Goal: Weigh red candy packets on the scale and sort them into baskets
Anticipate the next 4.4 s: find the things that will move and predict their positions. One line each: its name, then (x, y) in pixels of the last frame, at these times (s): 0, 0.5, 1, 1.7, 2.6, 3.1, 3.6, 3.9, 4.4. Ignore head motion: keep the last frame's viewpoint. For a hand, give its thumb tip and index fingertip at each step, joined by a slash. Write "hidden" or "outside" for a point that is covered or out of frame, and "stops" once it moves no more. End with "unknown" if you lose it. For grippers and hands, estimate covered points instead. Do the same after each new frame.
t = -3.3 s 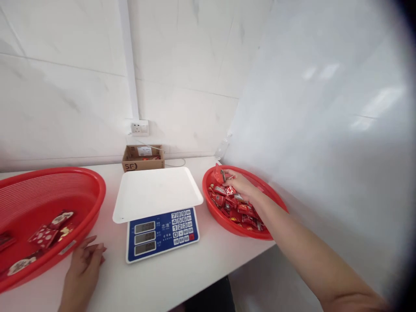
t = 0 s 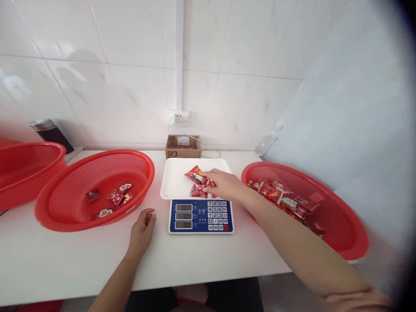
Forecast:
small dark red candy packet: hidden (214, 185) (218, 185) (218, 185) (241, 188) (256, 188) hidden hidden hidden
right hand: (203, 191)/(198, 177) (204, 170)/(203, 166) (247, 192)/(245, 183) (233, 199)/(229, 191) (239, 189)/(239, 177) (257, 192)/(253, 178) (217, 192)/(215, 180) (207, 189)/(205, 178) (211, 194)/(208, 184)

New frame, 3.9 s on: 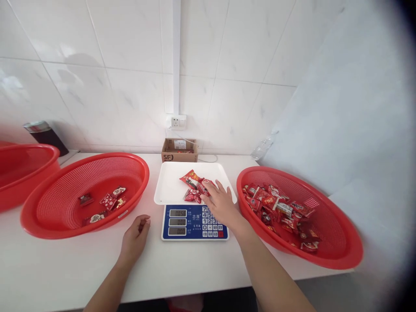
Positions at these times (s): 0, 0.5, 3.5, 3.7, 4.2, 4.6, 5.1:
smaller red plastic basket: (23, 173) (23, 173) (114, 179) stops
red and orange candy packet: (190, 179) (190, 179) (190, 179) (190, 179) (191, 176) (145, 185) (137, 183)
red candy packet with black lettering: (203, 186) (205, 188) (213, 192) stops
left hand: (149, 221)/(148, 220) (150, 221)/(149, 220) (80, 179)/(79, 183) (125, 172)/(128, 172) (187, 178)/(196, 171) (150, 194)/(151, 175) (166, 200)/(168, 186)
right hand: (202, 194)/(200, 183) (206, 200)/(203, 189) (238, 227)/(236, 222) stops

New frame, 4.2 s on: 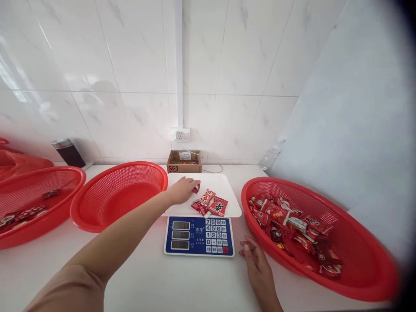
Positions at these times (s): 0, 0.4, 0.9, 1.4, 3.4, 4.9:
red and orange candy packet: (195, 187) (151, 196) (144, 194) stops
left hand: (191, 190)/(200, 183) (155, 205)/(156, 186) (169, 211)/(172, 197) (197, 203)/(204, 202) (144, 230)/(146, 225) (148, 229)/(153, 228)
right hand: (246, 245)/(244, 238) (244, 245)/(243, 238) (245, 244)/(243, 237) (245, 244)/(242, 238) (255, 246)/(247, 232) unknown

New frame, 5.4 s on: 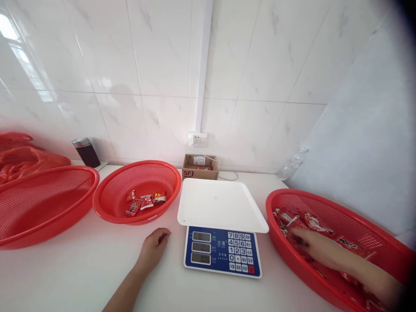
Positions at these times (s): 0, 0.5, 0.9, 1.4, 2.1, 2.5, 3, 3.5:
rectangular red candy packet: hidden hidden (219, 202) (208, 206) stops
red candy packet with white circle: hidden hidden (235, 202) (227, 203) (228, 207) stops

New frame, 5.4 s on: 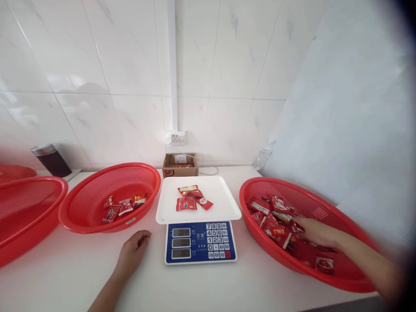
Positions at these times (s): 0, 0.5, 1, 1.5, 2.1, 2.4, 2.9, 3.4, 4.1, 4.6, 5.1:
large red plastic basket: (26, 217) (26, 217) (26, 217) (26, 217) (26, 217) (26, 217) (26, 217) (26, 217) (26, 217) (26, 217) outside
small red and white candy packet: hidden (281, 197) (281, 203) (219, 201) (202, 212) stops
small red candy packet with white label: hidden hidden hidden (217, 197) (206, 194) stops
left hand: (146, 238)/(149, 236) (147, 239)/(149, 237) (146, 239)/(149, 237) (147, 238)/(149, 236) (147, 238)/(149, 236) (147, 238)/(150, 236) (148, 239)/(150, 236) (148, 238)/(150, 235) (150, 233)/(152, 229) (77, 216)/(66, 210) (60, 223)/(63, 211)
right hand: (300, 229)/(291, 223) (275, 200)/(285, 205) (283, 202)/(285, 206) (215, 206)/(220, 205) (212, 195)/(208, 184) (238, 219)/(231, 208) (242, 265)/(239, 266) (240, 246)/(240, 248) (239, 250)/(236, 246) stops

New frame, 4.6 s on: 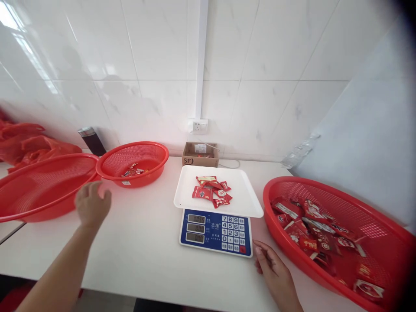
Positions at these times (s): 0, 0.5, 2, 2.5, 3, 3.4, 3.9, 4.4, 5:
large red plastic basket: (46, 186) (38, 211) (131, 206) stops
smaller red plastic basket: (133, 164) (133, 164) hidden hidden (75, 178) (78, 181) stops
long gold and red candy packet: (207, 179) (207, 179) (207, 179) (207, 179) (207, 179) (207, 179) (204, 172) (138, 202) (138, 202)
left hand: (110, 188)/(102, 182) (98, 191)/(100, 182) unknown
right hand: (256, 249)/(252, 243) (255, 249)/(251, 243) (255, 248)/(249, 243) (254, 249)/(249, 241) (255, 249)/(249, 243) (255, 248)/(250, 244) (262, 249)/(258, 241) (262, 248)/(262, 235) (262, 248)/(261, 235)

